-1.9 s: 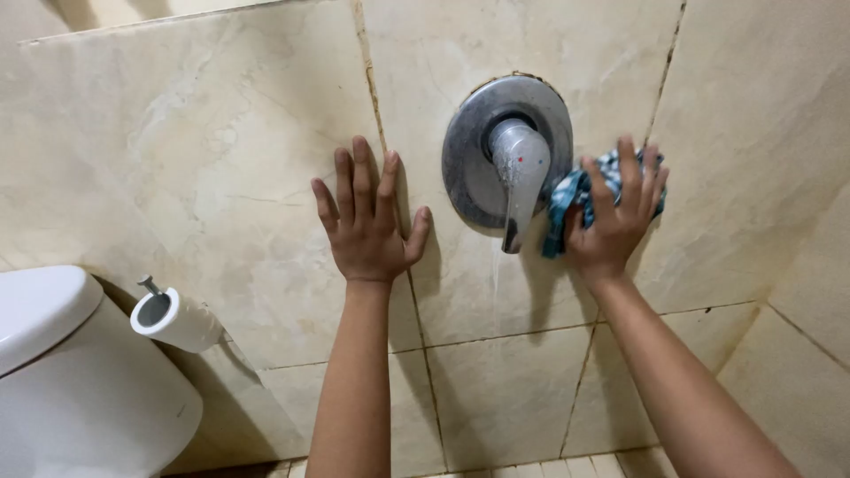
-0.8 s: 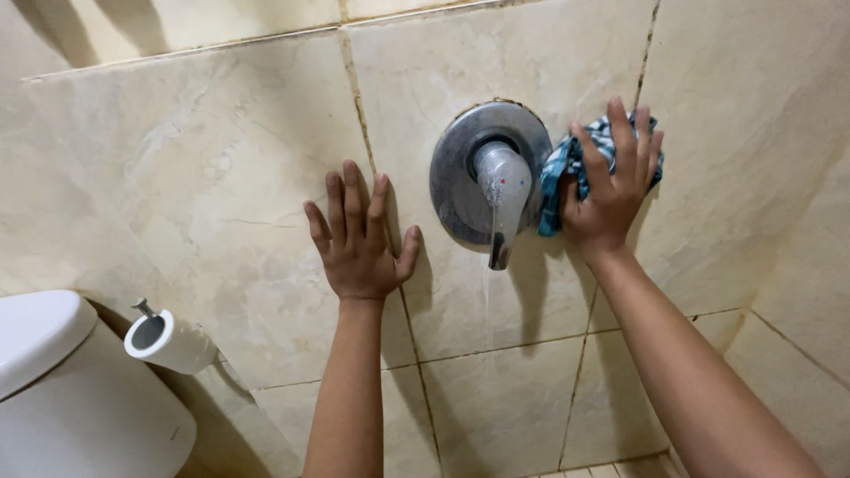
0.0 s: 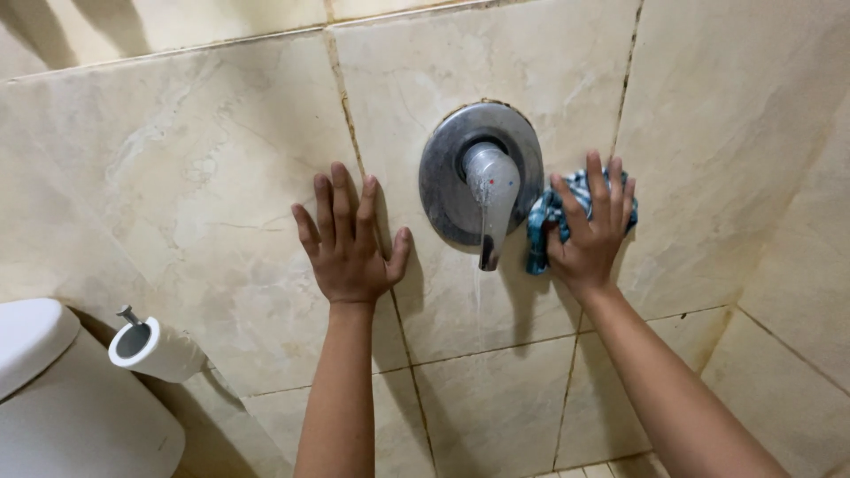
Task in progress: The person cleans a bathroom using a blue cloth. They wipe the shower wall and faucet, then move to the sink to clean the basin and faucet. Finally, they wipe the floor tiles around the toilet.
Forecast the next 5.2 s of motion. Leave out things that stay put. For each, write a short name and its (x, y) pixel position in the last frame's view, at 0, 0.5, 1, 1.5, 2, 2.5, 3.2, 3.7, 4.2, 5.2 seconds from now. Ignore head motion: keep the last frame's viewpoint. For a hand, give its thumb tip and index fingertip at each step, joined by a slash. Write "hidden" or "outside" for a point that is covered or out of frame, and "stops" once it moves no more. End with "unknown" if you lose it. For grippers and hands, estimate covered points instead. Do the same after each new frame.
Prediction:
blue and white checkered cloth: (579, 212) (587, 175) (573, 230) (582, 208) (603, 181) (636, 251) outside hidden hidden hidden
left hand: (401, 223)/(367, 174) (407, 224)/(373, 175) (402, 224)/(366, 175) (402, 224)/(367, 174) (401, 223)/(359, 167) (420, 206)/(378, 111) (252, 62)/outside unknown
right hand: (555, 210)/(554, 174) (558, 169)/(569, 130) (544, 233)/(548, 199) (555, 212)/(555, 168) (577, 188)/(574, 139) (614, 260)/(602, 203) outside unknown

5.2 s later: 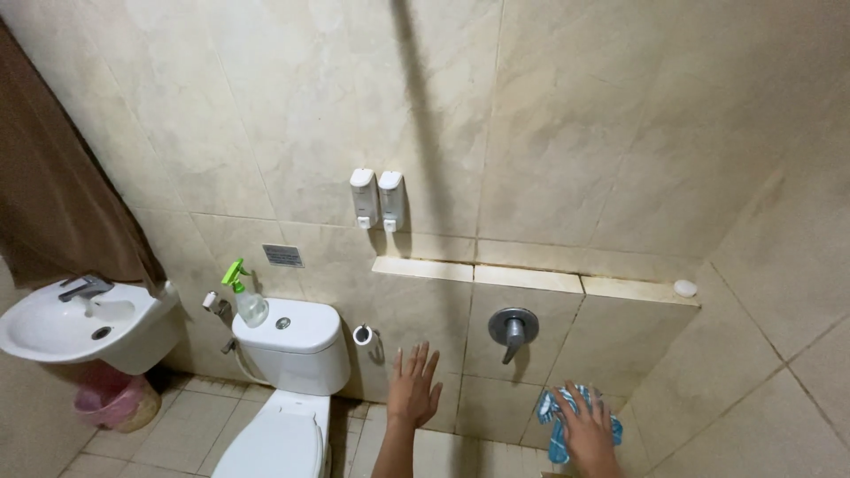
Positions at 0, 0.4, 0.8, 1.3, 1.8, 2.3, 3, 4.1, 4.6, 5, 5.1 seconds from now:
blue and white checkered cloth: (575, 418) (536, 394) (514, 381) (499, 363) (472, 349) (431, 357) (316, 414) outside outside outside outside
left hand: (439, 382)/(434, 348) (422, 363)/(417, 333) (403, 355)/(395, 323) (376, 356)/(362, 326) (352, 373)/(331, 347) (323, 423)/(291, 404) outside outside outside outside outside
right hand: (562, 420)/(554, 387) (522, 394)/(514, 365) (500, 382)/(490, 356) (484, 368)/(471, 346) (458, 355)/(443, 344) (424, 368)/(401, 360) (318, 428)/(276, 426) outside outside outside outside

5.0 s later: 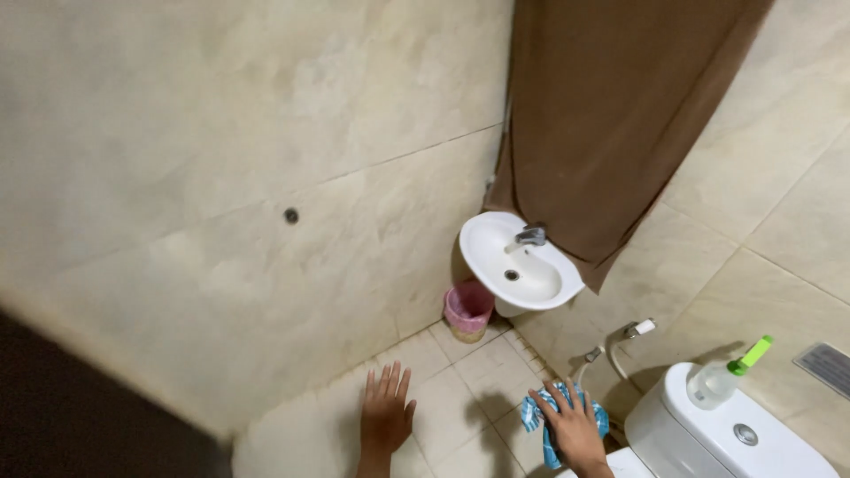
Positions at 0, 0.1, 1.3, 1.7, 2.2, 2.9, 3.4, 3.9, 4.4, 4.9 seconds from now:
blue and white checkered cloth: (560, 418) (555, 412) (531, 283) (528, 267) (537, 276) (554, 260) (559, 254) (553, 258) (540, 268) (550, 256)
left hand: (415, 401)/(406, 368) (410, 387)/(403, 354) (436, 242)/(441, 225) (466, 203)/(474, 183) (480, 200)/(491, 183) (474, 206)/(483, 191) (480, 216)/(489, 201) stops
right hand: (545, 418)/(530, 388) (545, 410)/(527, 379) (528, 283)/(520, 264) (523, 267)/(526, 246) (530, 275)/(535, 259) (549, 260)/(553, 246) (552, 251)/(563, 239) (545, 257)/(563, 249) (535, 267)/(553, 260) (544, 256)/(560, 246)

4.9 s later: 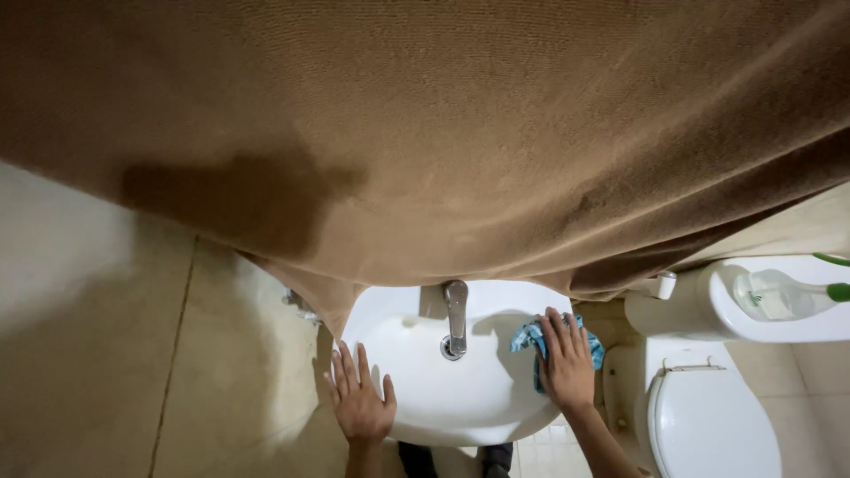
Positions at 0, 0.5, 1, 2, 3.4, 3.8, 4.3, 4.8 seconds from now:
blue and white checkered cloth: (555, 345) (561, 350) (511, 323) (518, 314) (516, 316) (510, 321) (535, 316) (510, 317)
left hand: (387, 374)/(356, 344) (392, 372)/(368, 337) (396, 374)/(376, 338) (394, 374)/(380, 335) (401, 378)/(388, 340) (401, 380)/(390, 343) (442, 390)/(420, 346) (433, 383)/(413, 344)
right hand: (540, 347)/(545, 316) (549, 347)/(562, 317) (500, 330)/(490, 296) (508, 315)/(505, 283) (510, 324)/(494, 296) (487, 324)/(493, 295) (516, 318)/(521, 289) (496, 328)/(490, 295)

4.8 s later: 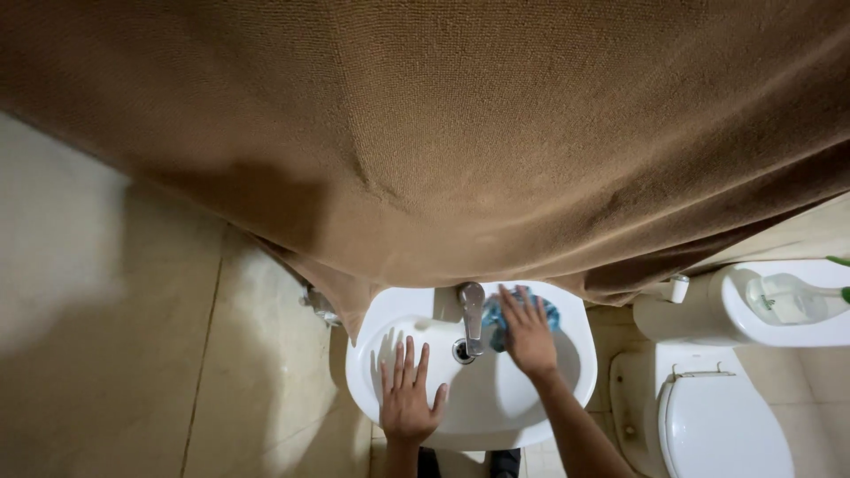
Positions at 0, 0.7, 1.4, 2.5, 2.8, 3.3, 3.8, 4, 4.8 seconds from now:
blue and white checkered cloth: (518, 317) (518, 319) (504, 328) (531, 326) (505, 323) (517, 322) (526, 324) (538, 331) (531, 328)
left hand: (443, 382)/(423, 344) (438, 382)/(419, 341) (434, 387)/(416, 346) (432, 389)/(412, 348) (430, 386)/(410, 348) (424, 387)/(403, 349) stops
right hand: (504, 328)/(498, 296) (504, 329)/(497, 299) (498, 338)/(491, 309) (516, 325)/(518, 299) (479, 327)/(485, 301) (504, 320)/(503, 295) (513, 331)/(505, 302) (519, 334)/(517, 306) (513, 327)/(514, 301)

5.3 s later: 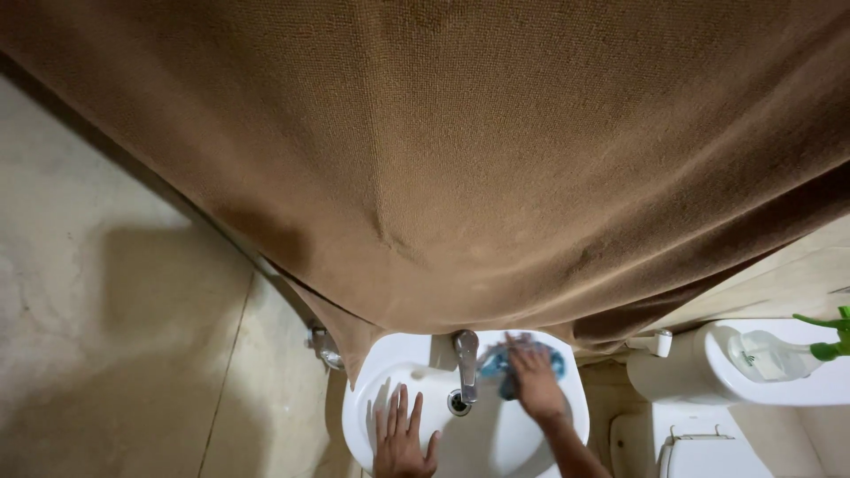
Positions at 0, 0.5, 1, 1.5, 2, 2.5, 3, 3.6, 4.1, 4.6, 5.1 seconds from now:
blue and white checkered cloth: (519, 364) (507, 368) (551, 373) (515, 371) (525, 370) (548, 364) (508, 365) (509, 366) (535, 367) (549, 393) (552, 399)
right hand: (512, 373)/(496, 339) (485, 368)/(483, 343) (536, 375)/(537, 346) (498, 375)/(498, 346) (511, 365)/(515, 338) (536, 366)/(536, 337) (490, 372)/(485, 339) (501, 369)/(491, 335) (527, 376)/(510, 342) (550, 396)/(527, 366) (546, 405)/(537, 372)

